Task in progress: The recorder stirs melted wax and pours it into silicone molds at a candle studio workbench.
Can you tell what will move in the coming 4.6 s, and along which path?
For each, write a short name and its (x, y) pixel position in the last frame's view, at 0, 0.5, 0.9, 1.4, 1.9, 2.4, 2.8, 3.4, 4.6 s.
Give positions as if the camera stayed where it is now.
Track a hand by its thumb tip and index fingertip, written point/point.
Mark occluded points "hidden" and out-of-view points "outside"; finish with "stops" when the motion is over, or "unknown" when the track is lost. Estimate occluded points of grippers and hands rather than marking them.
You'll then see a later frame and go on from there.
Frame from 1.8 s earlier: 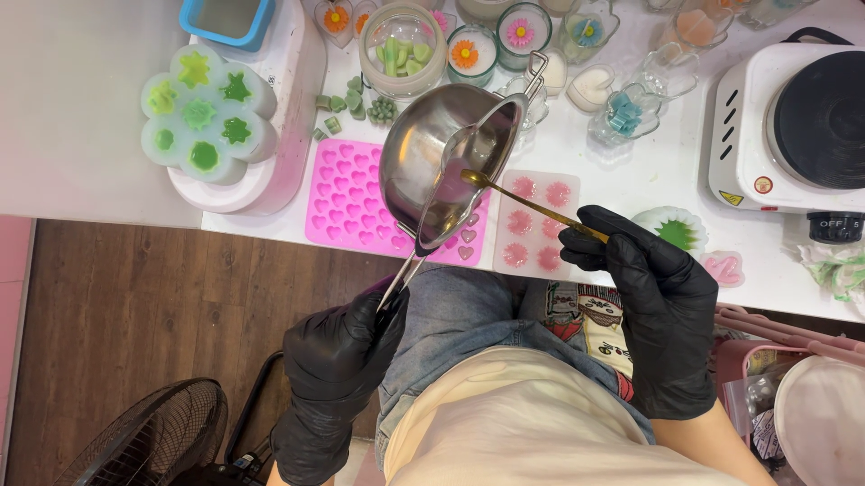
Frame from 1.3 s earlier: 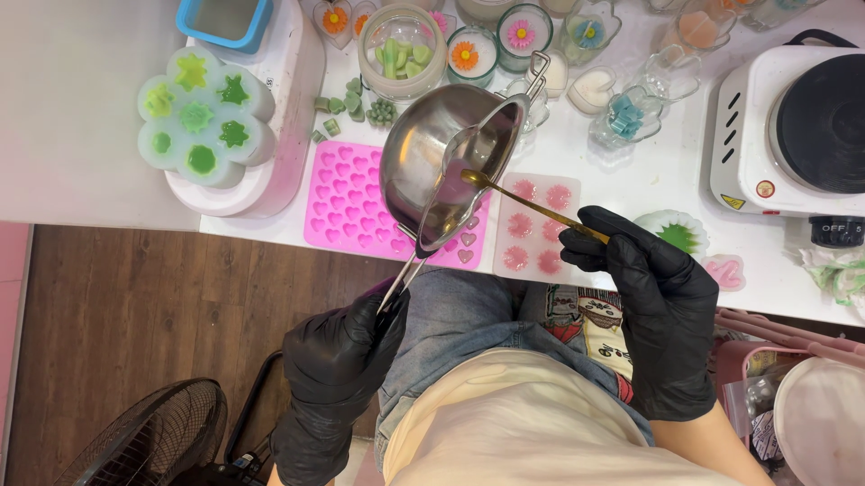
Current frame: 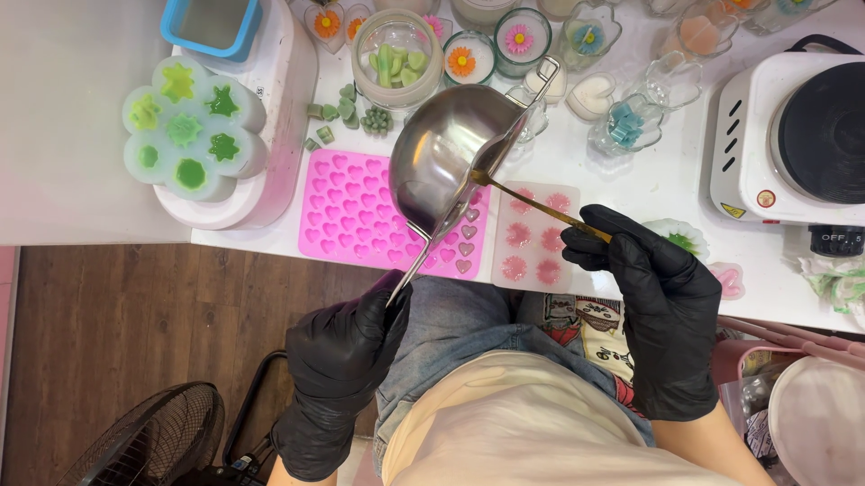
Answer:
steel melting pot: (454, 158) (458, 160) (464, 160) (463, 160) (446, 157) (435, 155) (437, 170) (457, 181) (469, 180)
long gold spoon: (541, 208) (542, 209) (547, 210) (547, 210) (540, 210) (540, 212) (537, 212) (545, 218) (557, 223)
left hand: (399, 299)/(392, 266) (399, 301)/(393, 268) (398, 302)/(394, 268) (399, 301)/(394, 269) (401, 299)/(396, 273) (398, 300)/(389, 280) stops

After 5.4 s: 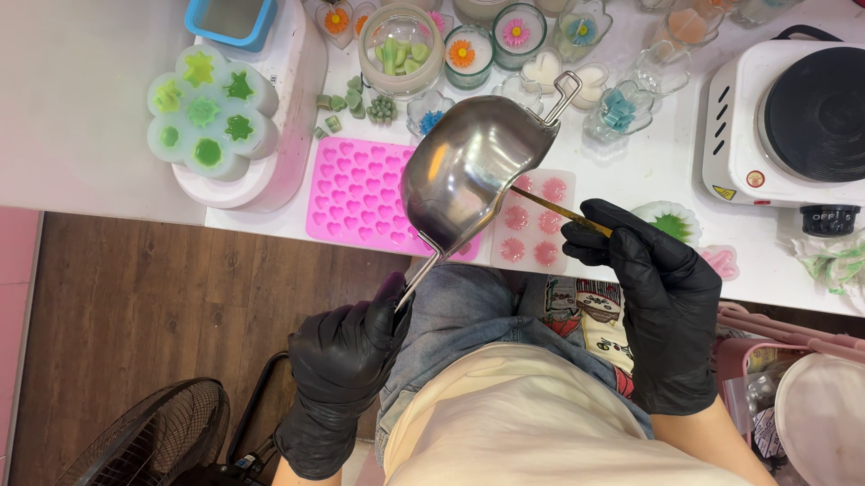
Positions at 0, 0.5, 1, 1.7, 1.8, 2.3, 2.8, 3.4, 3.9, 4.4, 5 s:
long gold spoon: (556, 208) (558, 207) (563, 208) (566, 211) (565, 211) (539, 220) (539, 236) (537, 235) (533, 215) (544, 234) (529, 208)
right hand: (613, 238)/(598, 207) (617, 238)/(600, 205) (618, 238)/(601, 207) (616, 241)/(601, 209) (616, 241)/(601, 209) (579, 261)/(573, 236) (580, 280)/(573, 254) (578, 280)/(571, 255) (569, 256)/(563, 225) (595, 279)/(590, 253) (568, 247)/(559, 218)

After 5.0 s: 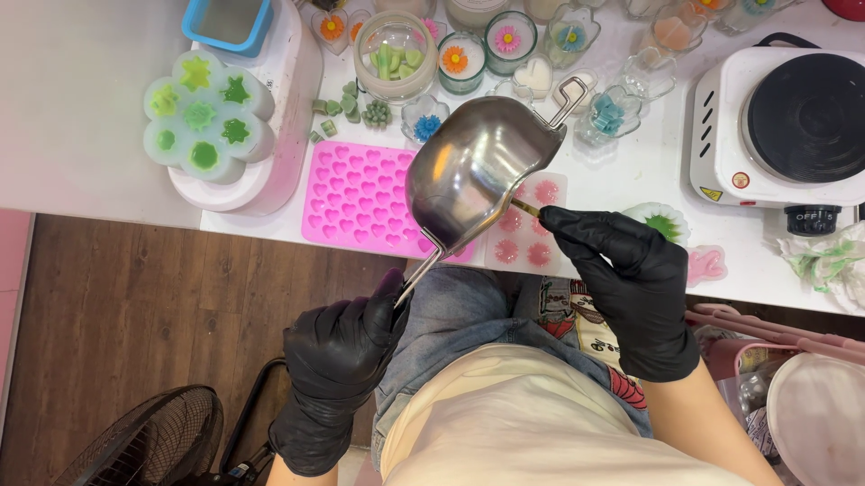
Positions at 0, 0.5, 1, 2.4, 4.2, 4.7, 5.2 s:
steel melting pot: (478, 167) (466, 168) (457, 160) (519, 168) outside outside outside
long gold spoon: (527, 208) (541, 230) (563, 214) (660, 250) outside stops
flower-shaped glass cup: (608, 117) (608, 117) (608, 117) (608, 117) (608, 117) (646, 136) (683, 155)
teal wax flowers: (605, 115) (605, 115) (605, 115) (605, 115) (605, 115) (644, 135) (682, 155)
left hand: (393, 292)/(391, 269) (390, 293)/(387, 269) (395, 303)/(386, 269) (444, 328)/(444, 303) (755, 232)/(773, 259) (669, 186)/(668, 121) (634, 196)/(675, 109)
right hand: (565, 246)/(557, 217) (592, 268)/(588, 242) (616, 254)/(620, 225) (817, 276)/(774, 260) unknown

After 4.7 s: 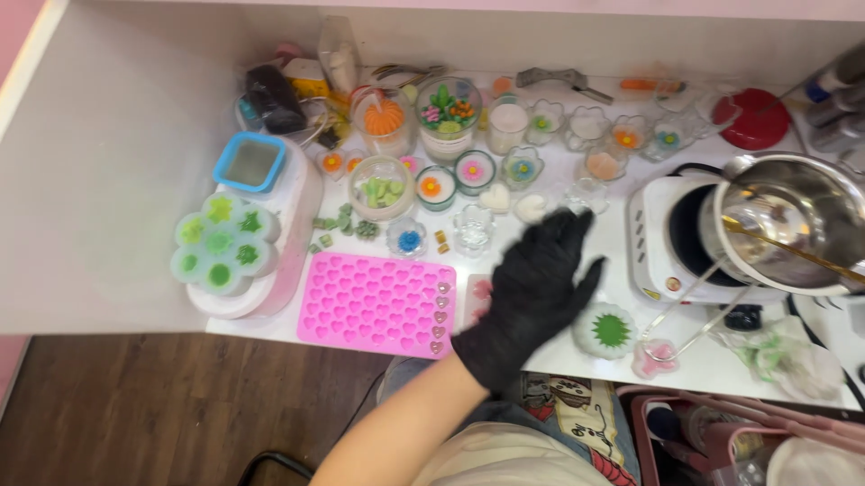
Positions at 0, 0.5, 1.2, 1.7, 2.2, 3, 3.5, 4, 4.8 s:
long gold spoon: (797, 252) (797, 252) (797, 252) (797, 252) (797, 252) (797, 252) (797, 252) (797, 252) (824, 331)
flower-shaped glass cup: (568, 234) (596, 241) outside outside outside outside (714, 287) (591, 283) (656, 302)
teal wax flowers: (563, 234) (585, 242) (783, 246) (758, 286) stops
left hand: (596, 263)/(583, 212) (571, 272)/(587, 202) (745, 281)/(817, 198) (748, 256)/(855, 232) (759, 230)/outside outside (627, 304)/(644, 227) (541, 298)/(560, 242) (465, 342)/(477, 311)

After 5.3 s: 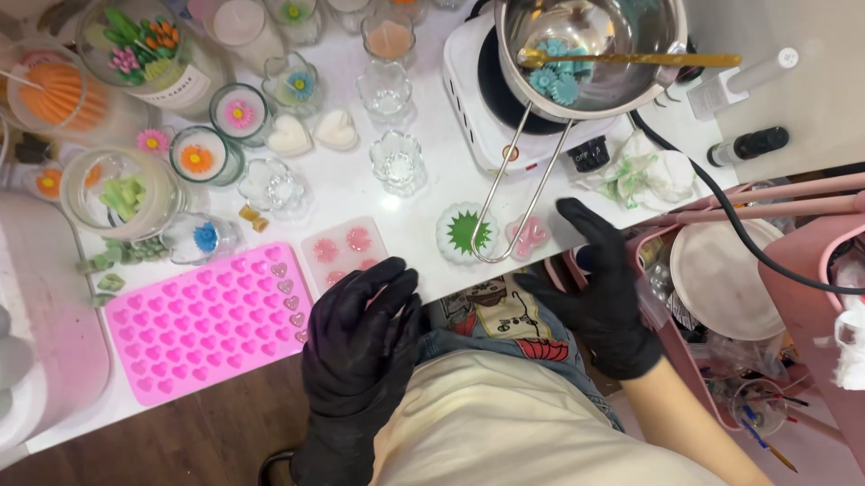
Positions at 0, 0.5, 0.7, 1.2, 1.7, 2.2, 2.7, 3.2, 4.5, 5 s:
small mold with pink wax: (527, 235) (540, 230) (545, 231) (544, 234) (535, 237) (536, 236) (536, 229) (542, 225) stops
round mold with green wax: (466, 232) (466, 232) (466, 232) (466, 232) (466, 232) (466, 232) (466, 232) (466, 242) (494, 224) (485, 224)
left hand: (410, 310)/(405, 276) (496, 326)/(501, 292) (501, 326)/(505, 295) (507, 317)/(507, 290) (478, 354)/(484, 324) (410, 384)/(420, 357) (411, 378)/(411, 341) (469, 290)/(430, 206) (497, 257)/(471, 185) (363, 350)/(306, 250)
right hand: (526, 275)/(572, 207) (513, 264)/(567, 188) (519, 264)/(573, 188) (526, 272)/(576, 187) (533, 272)/(553, 192) (538, 273)/(535, 207) (542, 268)/(537, 196) (555, 294)/(548, 263) (529, 293)/(553, 208) (440, 342)/(437, 298)

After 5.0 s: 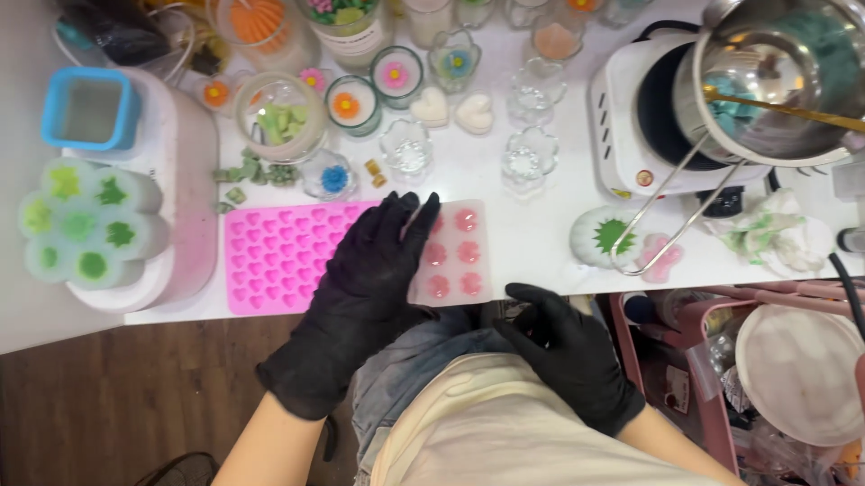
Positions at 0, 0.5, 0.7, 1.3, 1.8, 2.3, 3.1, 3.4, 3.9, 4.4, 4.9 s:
six-cavity flower mold: (451, 252) (445, 248) (447, 249) (451, 246) (462, 245) (484, 246) (508, 245) (515, 244) stops
left hand: (439, 313)/(433, 200) (432, 306)/(444, 185) (432, 305)/(444, 184) (436, 300)/(444, 181) (448, 301)/(455, 181) (462, 291)/(480, 178) (475, 300)/(512, 178) (476, 305)/(512, 188) (450, 284)/(445, 198) (429, 291)/(425, 223) (462, 330)/(466, 300)
right hand: (504, 332)/(513, 291) (478, 308)/(495, 260) (491, 304)/(497, 263) (498, 303)/(497, 266) (508, 304)/(504, 264) (525, 306)/(523, 285) (540, 311)/(547, 266) (588, 319)/(596, 293) (784, 195)/(808, 172) (782, 171)/(816, 157) outside/(854, 307)

